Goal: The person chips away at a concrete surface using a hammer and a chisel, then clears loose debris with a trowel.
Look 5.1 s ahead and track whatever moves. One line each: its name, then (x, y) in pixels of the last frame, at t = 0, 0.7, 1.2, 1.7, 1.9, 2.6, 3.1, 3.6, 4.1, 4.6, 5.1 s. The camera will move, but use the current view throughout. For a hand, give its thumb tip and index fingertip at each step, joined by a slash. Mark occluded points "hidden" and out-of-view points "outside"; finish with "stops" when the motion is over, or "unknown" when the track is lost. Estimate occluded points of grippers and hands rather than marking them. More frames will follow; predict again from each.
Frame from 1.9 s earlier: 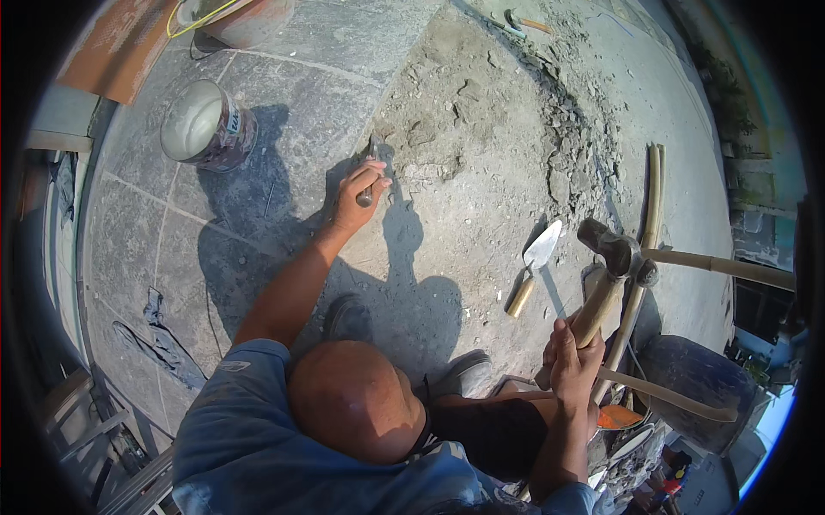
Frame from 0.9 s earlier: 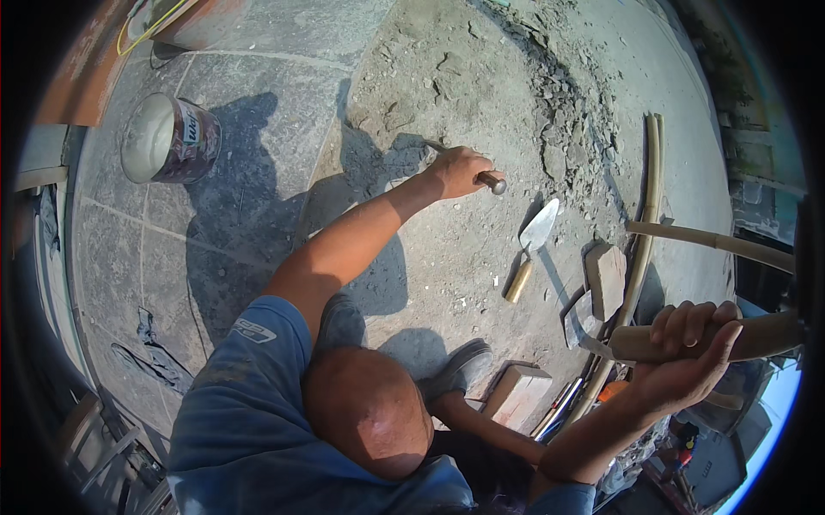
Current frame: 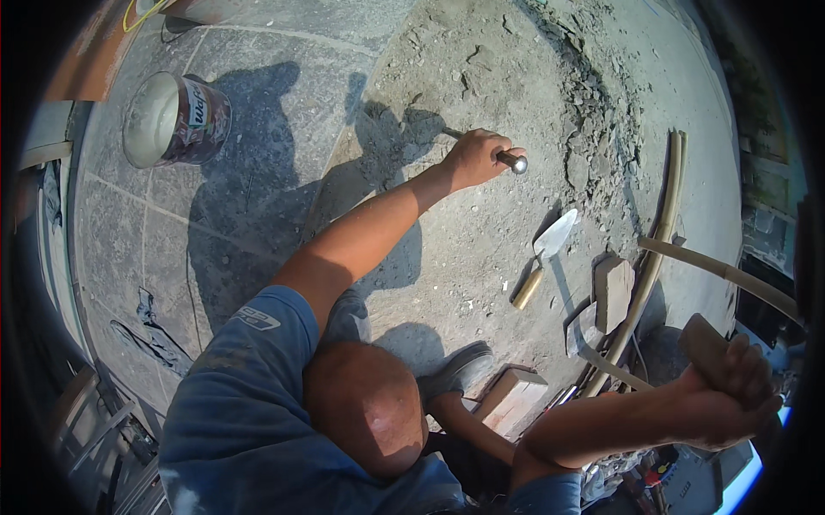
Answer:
ball-peen hammer with wooden handle: (732, 373) (649, 371) (743, 419) (740, 401) (520, 240) (611, 246) (577, 245) (531, 251) (527, 247) (518, 248) (516, 248)
right hand: (774, 365)/(745, 365) (659, 331)/(627, 334) (768, 413)/(749, 404) (769, 380)/(740, 384) (489, 249)/(491, 261) (566, 248)/(563, 259) (544, 250)/(544, 259) (503, 260)/(503, 274) (496, 254)/(498, 264) (490, 256)/(491, 267) (482, 262)/(488, 268)

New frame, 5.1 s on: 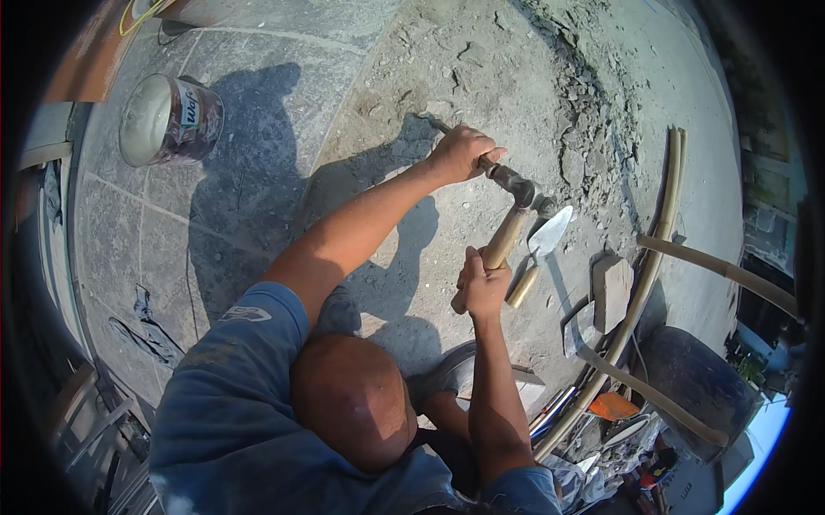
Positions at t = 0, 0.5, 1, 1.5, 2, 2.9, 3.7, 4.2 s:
steel chisel: (463, 145) (456, 148) (439, 167) (459, 120) (472, 138) (437, 133) stops
ball-peen hammer with wooden handle: (503, 241) (494, 246) (469, 268) (511, 277) (524, 279) (489, 215) (468, 217) (492, 242)
left hand: (503, 157)/(481, 157) (495, 169)/(473, 167) (462, 200)/(451, 194) (487, 158)/(473, 143) (498, 165)/(485, 158) (473, 143)/(449, 142) (477, 127)/(451, 127) (471, 134)/(448, 135)
right hand: (467, 256)/(474, 262) (467, 258)/(468, 269) (450, 282)/(453, 292) (483, 283)/(484, 298) (493, 285)/(492, 296) (463, 229)/(461, 243) (451, 231)/(455, 236) (462, 251)/(461, 261)

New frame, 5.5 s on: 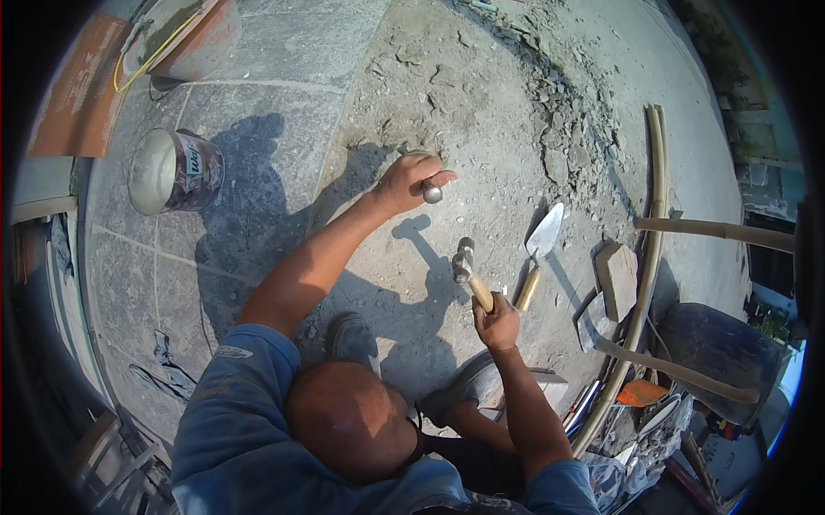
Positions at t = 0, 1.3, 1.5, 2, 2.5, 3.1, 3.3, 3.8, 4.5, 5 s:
steel chisel: (419, 175) (267, 217) (270, 216) (270, 216) (279, 212) (271, 217) (272, 213) (266, 212) (288, 283) (302, 325)
ball-peen hammer with wooden handle: (480, 291) (450, 307) (450, 307) (450, 307) (450, 307) (450, 307) (450, 307) (450, 307) (450, 307) (442, 303)
pointed trowel with wooden handle: (538, 254) (405, 109) (470, 118) (444, 78) (403, 58) (502, 127) (439, 139) (442, 180) (545, 247) (544, 248)
left hand: (455, 181)/(432, 179) (299, 192)/(284, 194) (298, 193)/(282, 197) (296, 200)/(281, 198) (299, 199)/(287, 199) (298, 199)/(284, 196) (300, 195)/(285, 195) (299, 186)/(282, 188) (311, 274)/(292, 288) (332, 302)/(309, 331)
right hand: (477, 301)/(486, 301) (412, 137)/(411, 149) (460, 140)/(455, 152) (455, 99)/(452, 115) (410, 74)/(410, 90) (507, 152)/(504, 165) (463, 160)/(461, 174) (466, 201)/(463, 211) (546, 269)/(556, 256) (455, 325)/(460, 302)

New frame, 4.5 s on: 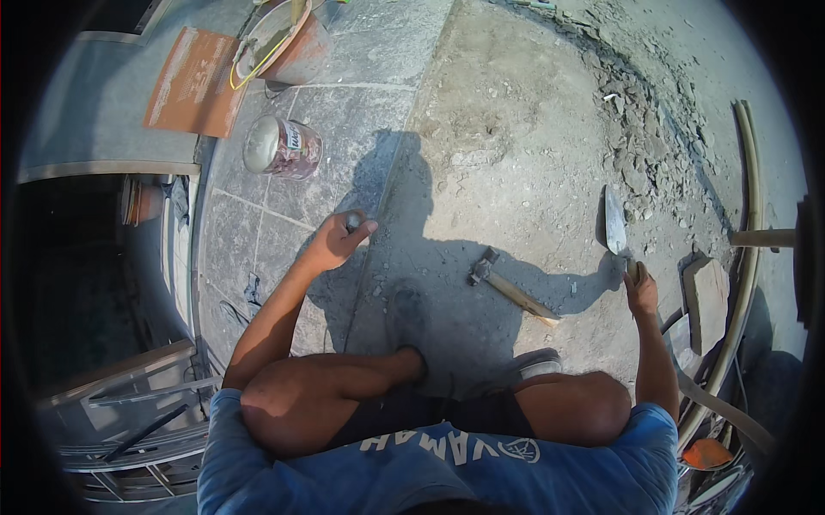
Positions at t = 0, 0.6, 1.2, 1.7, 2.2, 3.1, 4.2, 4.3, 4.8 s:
steel chisel: (348, 229) (333, 245) (418, 237) (445, 167) (448, 157) (444, 164) (443, 171) stops
ball-peen hammer with wooden handle: (513, 292) (506, 287) (515, 285) (503, 235) (288, 280) (295, 167) (293, 204) (315, 316) (276, 295)
left hand: (367, 224)/(353, 236) (360, 231)/(341, 255) (457, 247)/(433, 248) (475, 174)/(455, 175) (474, 149)/(458, 164) (474, 159)/(454, 171) (467, 169)/(451, 178) stops
right hand: (625, 272)/(638, 260) (519, 316)/(528, 293) (536, 323)/(544, 306) (517, 277)/(529, 275) (405, 280)/(433, 267) (414, 198)/(445, 207) (496, 187)/(494, 223) (482, 426)/(492, 348) (443, 319)/(454, 313)

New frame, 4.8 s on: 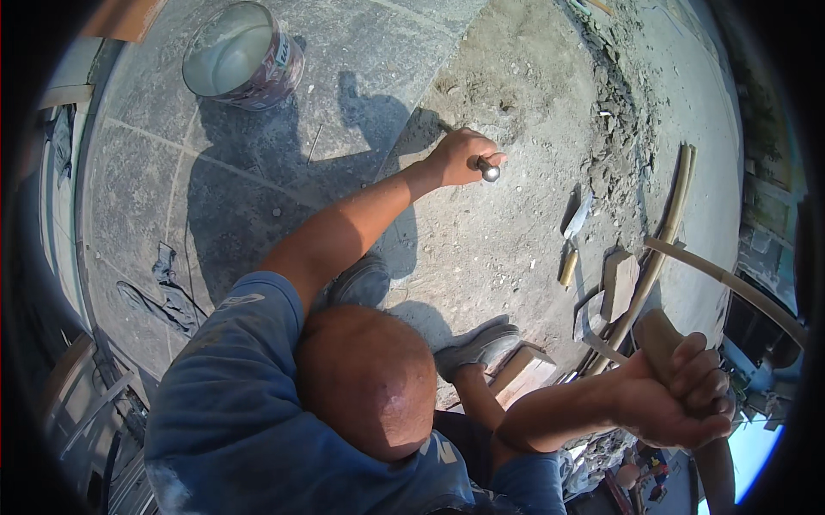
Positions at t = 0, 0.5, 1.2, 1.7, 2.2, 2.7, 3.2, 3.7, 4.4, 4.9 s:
steel chisel: (470, 153) (443, 179) (467, 164) (483, 153) (477, 150) (471, 147) (467, 147) (469, 149) (466, 153) (463, 154)
ball-peen hammer with wooden handle: (696, 412) (563, 269) (634, 305) (525, 277) (588, 371) (620, 400) (651, 407) (654, 407) (498, 250) (500, 252)
left hand: (505, 161)/(478, 160) (460, 199)/(450, 198) (500, 203)/(477, 186) (513, 167)/(483, 165) (515, 162)/(486, 161) (509, 156)/(479, 156) (504, 155)/(474, 155) (503, 157)/(476, 158) (500, 161)/(472, 158) (495, 165)/(469, 162)
right hand: (713, 393)/(682, 380) (529, 270)/(525, 283) (602, 293)/(595, 292) (502, 279)/(502, 284) (563, 310)/(554, 311) (631, 366)/(603, 354) (666, 410)/(636, 391) (670, 405)/(636, 388) (476, 259)/(477, 273) (478, 263)/(481, 275)

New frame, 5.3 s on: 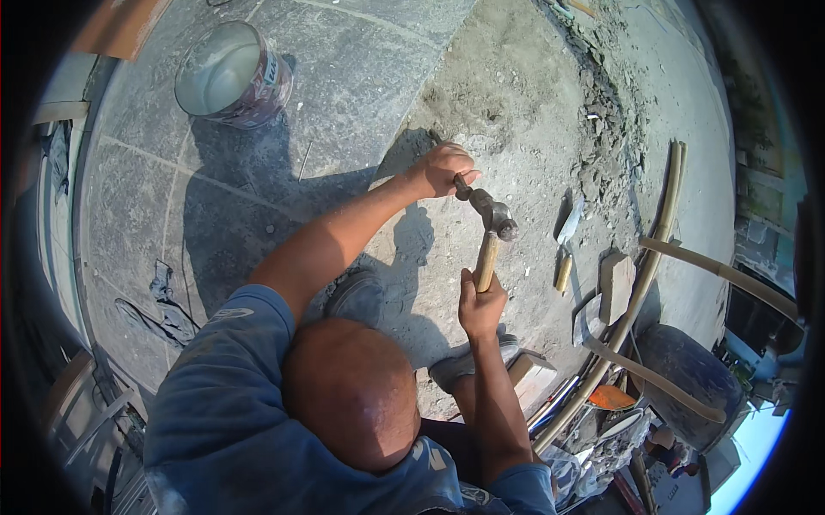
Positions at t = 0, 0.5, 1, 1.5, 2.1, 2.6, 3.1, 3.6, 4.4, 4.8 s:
steel chisel: (449, 165) (447, 164) (444, 170) (439, 173) (432, 176) (456, 192) (477, 154) (535, 147) (491, 129) (540, 181)
ball-peen hammer with wooden handle: (487, 257) (500, 261) (548, 250) (607, 301) (465, 266) (536, 269) (563, 257) (587, 301) (596, 319) (603, 323)
left hand: (479, 179)/(457, 179) (477, 175)/(456, 172) (463, 178)/(452, 176) (458, 182)/(445, 180) (437, 199)/(430, 193) (482, 212)/(459, 203) (506, 170)/(485, 165) (558, 171)/(542, 167) (530, 129)/(512, 134) (573, 194)/(550, 190)
right hand: (472, 272)/(476, 284) (482, 275)/(486, 284) (510, 266)/(516, 276) (529, 281)/(531, 297) (463, 293)/(471, 294) (508, 289)/(515, 301) (526, 270)/(529, 280) (551, 307)/(551, 315) (565, 317)/(562, 325) (568, 321)/(566, 329)

